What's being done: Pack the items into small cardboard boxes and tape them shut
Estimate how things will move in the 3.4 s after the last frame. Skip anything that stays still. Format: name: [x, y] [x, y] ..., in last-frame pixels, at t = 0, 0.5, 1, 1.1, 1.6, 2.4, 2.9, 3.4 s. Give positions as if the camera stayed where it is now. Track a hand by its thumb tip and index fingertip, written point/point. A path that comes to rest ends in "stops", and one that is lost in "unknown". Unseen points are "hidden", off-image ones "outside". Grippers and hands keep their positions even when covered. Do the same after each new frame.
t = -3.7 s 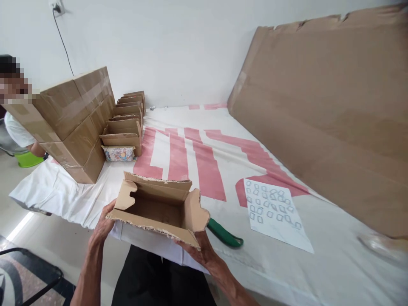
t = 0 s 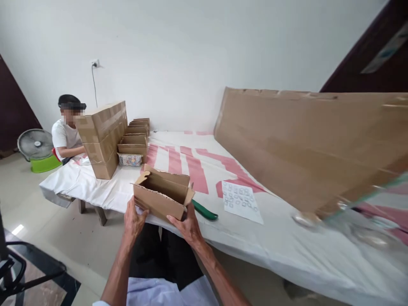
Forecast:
open small cardboard box: [163, 196] [163, 197] [164, 196] [163, 195] [162, 193] [132, 165] [132, 161] [151, 159]
left hand: [146, 211]/[136, 196] [144, 212]/[137, 199] [143, 211]/[137, 207] [143, 211]/[137, 208] [141, 208]/[135, 205] [140, 182]/[133, 179] [131, 172]/[124, 172] [134, 171]/[131, 163]
right hand: [169, 214]/[180, 198] [168, 216]/[178, 205] [169, 216]/[178, 206] [169, 216]/[178, 205] [168, 214]/[177, 204] [144, 184]/[149, 168] [143, 188]/[143, 171] [158, 176]/[160, 170]

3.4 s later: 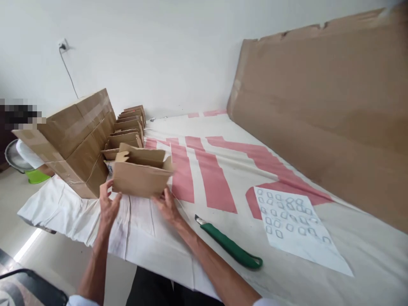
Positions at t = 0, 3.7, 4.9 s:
open small cardboard box: [142, 173] [114, 168] [114, 168]
green utility knife: [229, 244] [211, 221] outside
left hand: [120, 193]/[115, 181] [122, 194]/[120, 193] outside/[184, 286]
right hand: [155, 194]/[158, 182] [217, 231]/[214, 225] outside

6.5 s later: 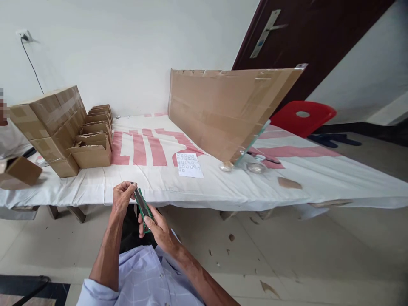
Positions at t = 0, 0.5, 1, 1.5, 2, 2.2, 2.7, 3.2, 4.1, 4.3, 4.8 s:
green utility knife: [143, 208] [143, 208] [143, 209] [141, 211] [139, 211] [142, 208] [165, 183] stops
left hand: [138, 183]/[133, 192] [138, 184]/[133, 193] [138, 185]/[133, 194] [136, 187]/[132, 194] [132, 187]/[129, 194] [131, 187]/[129, 193] [127, 190]/[127, 200] [122, 193]/[122, 204] [120, 210]/[117, 218] [118, 212]/[116, 216] [113, 213]/[113, 217]
right hand: [143, 215]/[137, 206] [142, 215]/[137, 210] [141, 214]/[137, 209] [142, 216]/[137, 216] [141, 215]/[137, 217] [144, 213]/[139, 213] [168, 190]/[164, 183] [171, 187]/[170, 182] stops

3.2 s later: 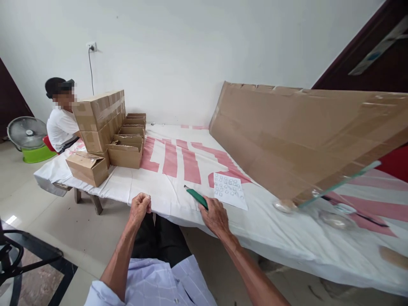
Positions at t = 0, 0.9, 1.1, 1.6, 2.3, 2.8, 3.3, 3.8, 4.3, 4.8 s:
closed small cardboard box with tape remnants: [87, 168] [87, 168] [87, 168] [87, 168] [87, 168] [87, 168] [89, 169] [102, 172] [135, 183] [143, 184]
left hand: [152, 194]/[148, 204] [144, 209]/[140, 216] [142, 211]/[139, 214] [137, 210]/[135, 213] [129, 210]/[121, 224] [111, 202]/[107, 205] [73, 163]/[69, 164] [90, 166]/[84, 168] [124, 178]/[116, 177] [132, 187]/[122, 177]

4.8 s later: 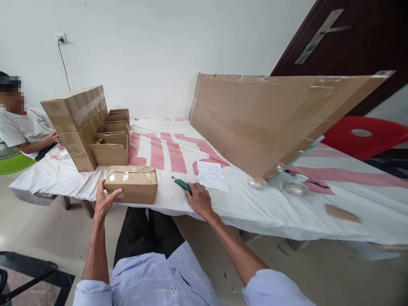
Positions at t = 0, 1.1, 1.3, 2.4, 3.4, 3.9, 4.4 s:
green utility knife: [183, 185] [182, 198] [182, 198] [182, 198] [182, 198] [182, 198] hidden
closed small cardboard box with tape remnants: [131, 184] [139, 189] [141, 191] [150, 192] [153, 189] [147, 186] [142, 188]
left hand: [121, 188]/[109, 180] [125, 199]/[116, 183] [125, 203]/[117, 188] [138, 214]/[127, 185] [142, 216]/[129, 184] [140, 211]/[126, 183] [150, 212]/[133, 180]
right hand: [188, 191]/[186, 185] [161, 192]/[160, 180] [162, 194]/[161, 181] unknown

